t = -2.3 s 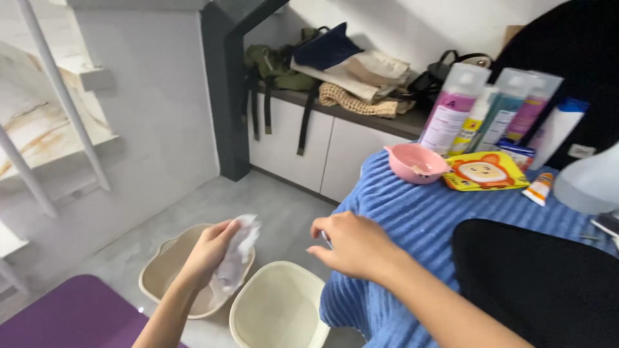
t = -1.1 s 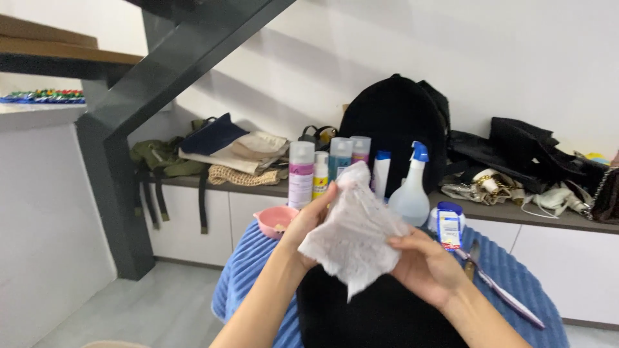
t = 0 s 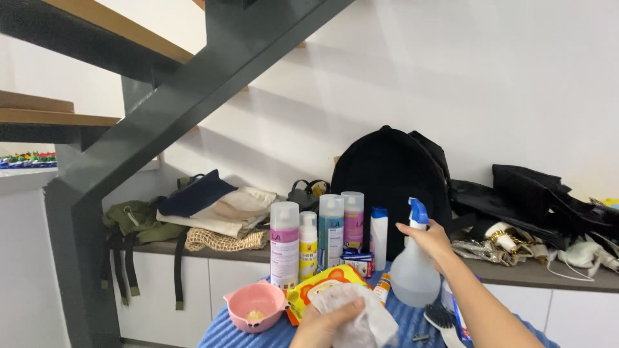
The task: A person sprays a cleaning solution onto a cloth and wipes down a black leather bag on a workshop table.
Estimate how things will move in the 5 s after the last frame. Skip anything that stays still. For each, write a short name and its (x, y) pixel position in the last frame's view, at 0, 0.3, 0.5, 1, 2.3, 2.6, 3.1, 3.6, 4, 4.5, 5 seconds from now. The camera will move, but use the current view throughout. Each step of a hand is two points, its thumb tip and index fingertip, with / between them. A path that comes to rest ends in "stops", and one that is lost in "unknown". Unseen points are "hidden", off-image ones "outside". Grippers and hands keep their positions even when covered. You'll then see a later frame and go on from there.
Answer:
white cleaning cloth: (360, 315) (361, 311) (355, 307) (364, 315) (335, 306) (329, 303) (327, 303) (318, 294) (321, 335) outside outside
translucent spray bottle with blue nozzle: (415, 263) (407, 255) (405, 241) outside (430, 257) (412, 258) (416, 265) (421, 262) stops
left hand: (364, 299)/(350, 293) (362, 295)/(356, 287) (360, 295)/(344, 286) (336, 279)/(364, 277) (300, 279)/(322, 271) (292, 274)/(321, 265) (294, 270)/(317, 265) (281, 264)/(309, 253) (304, 279)/(326, 289) outside outside/(368, 347)
right hand: (399, 224)/(416, 221) (385, 210)/(394, 206) (395, 189)/(401, 187) (391, 276)/(396, 290) (430, 192)/(435, 205) (405, 209)/(412, 216) (396, 232)/(438, 217) (403, 319)/(395, 306) outside outside outside

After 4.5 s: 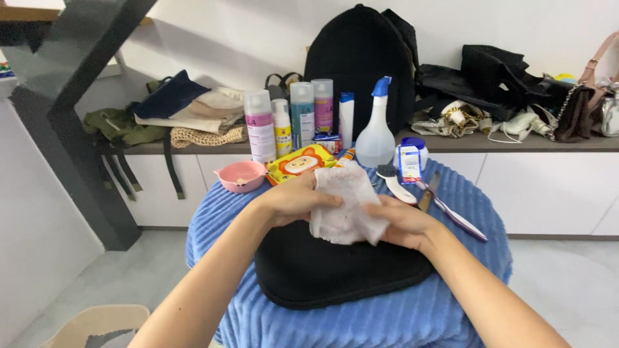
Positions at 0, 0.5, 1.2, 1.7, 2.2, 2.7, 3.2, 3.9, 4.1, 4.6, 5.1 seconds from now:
white cleaning cloth: (345, 205) (336, 199) (342, 204) (412, 168) (456, 178) (420, 247) (415, 240) (475, 221) (410, 252) (419, 268) (411, 261)
left hand: (350, 203)/(350, 182) (311, 187)/(321, 183) (328, 180)/(323, 172) (321, 174)/(326, 154) (323, 216)/(328, 202) (323, 218)/(326, 203) (320, 216)/(324, 202) (319, 215)/(324, 203) stops
right hand: (362, 205)/(348, 202) (369, 195)/(367, 189) (357, 205)/(354, 204) (426, 160)/(427, 158) (468, 177)/(464, 159) (450, 268)/(417, 251) (441, 258)/(408, 244) (486, 217)/(462, 204) (425, 275)/(399, 257) (446, 275)/(409, 277) (401, 282)/(392, 249)

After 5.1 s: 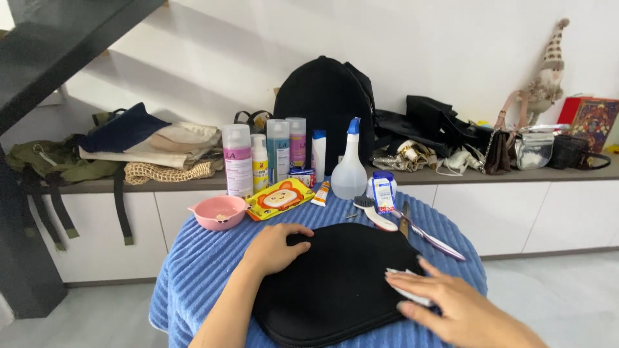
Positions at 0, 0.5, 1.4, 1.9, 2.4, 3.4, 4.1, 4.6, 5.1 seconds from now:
white cleaning cloth: (406, 287) (404, 294) (397, 276) (394, 266) (393, 270) (380, 262) (383, 273) (378, 268) (372, 273)
left hand: (308, 245)/(312, 236) (306, 243)/(310, 234) (304, 245)/(308, 235) (302, 245)/(307, 236) (301, 245)/(306, 237) (299, 244)/(306, 237) (300, 244)/(307, 237) (300, 244)/(306, 236) (295, 244)/(302, 236)
right hand: (401, 309)/(385, 278) (397, 317)/(390, 277) (395, 311)/(381, 274) (400, 284)/(382, 270) (411, 266)/(380, 268) (382, 282)/(368, 260) (392, 285)/(373, 275) (373, 292)/(362, 262) (362, 297)/(354, 268)

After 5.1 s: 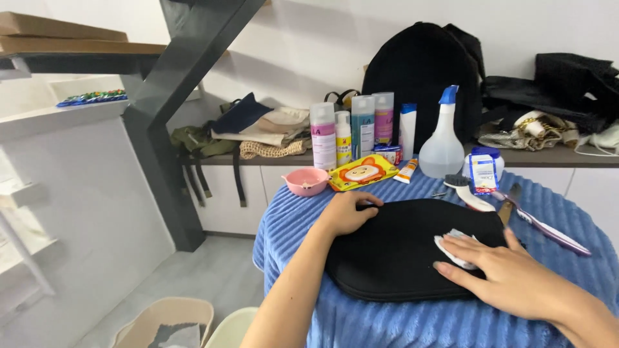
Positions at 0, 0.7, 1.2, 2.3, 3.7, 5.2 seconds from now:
white cleaning cloth: (456, 247) (451, 258) (452, 266) (448, 255) (440, 256) (447, 260)
right hand: (439, 268)/(436, 241) (423, 289)/(432, 254) (424, 296)/(430, 263) (434, 267)/(431, 262) (445, 272)/(428, 267) (438, 314)/(433, 247)

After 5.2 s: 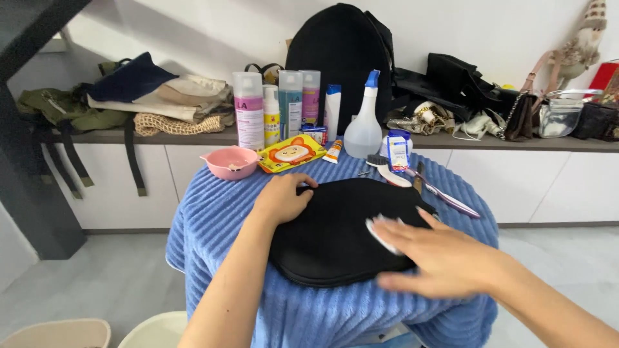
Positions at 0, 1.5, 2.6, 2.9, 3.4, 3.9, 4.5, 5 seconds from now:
white cleaning cloth: (384, 234) (385, 204) (386, 218) (381, 211) (401, 199) (408, 212) (389, 182) (375, 203)
right hand: (380, 286)/(370, 223) (361, 226)/(373, 201) (388, 234)/(373, 220) (387, 222)/(368, 216) (413, 184)/(416, 184) (407, 219)/(403, 213) (392, 201)/(386, 193) (365, 225)/(367, 201)

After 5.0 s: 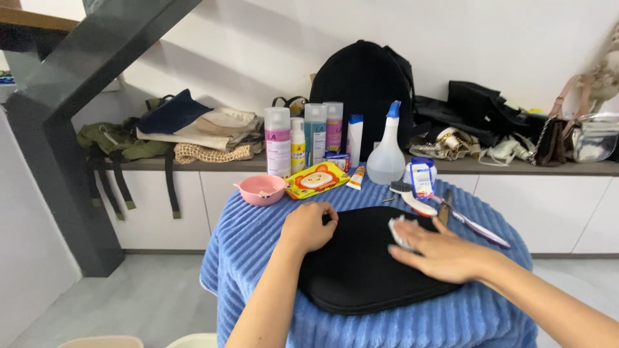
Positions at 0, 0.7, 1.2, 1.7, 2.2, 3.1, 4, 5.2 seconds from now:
white cleaning cloth: (399, 232) (377, 219) (374, 216) (367, 224) (302, 247) (357, 256) (354, 264) (311, 241)
left hand: (333, 223)/(335, 221) (330, 221)/(333, 218) (315, 214)/(322, 200) (312, 210)/(309, 191) (285, 180)/(303, 189) (303, 194)/(317, 203) (317, 208)/(319, 206) (297, 188)/(300, 192)
right hand: (389, 254)/(391, 230) (351, 235)/(366, 216) (346, 236)/(363, 212) (345, 244)/(359, 219) (289, 283)/(277, 231) (362, 271)/(339, 250) (375, 276)/(345, 271) (292, 270)/(292, 244)

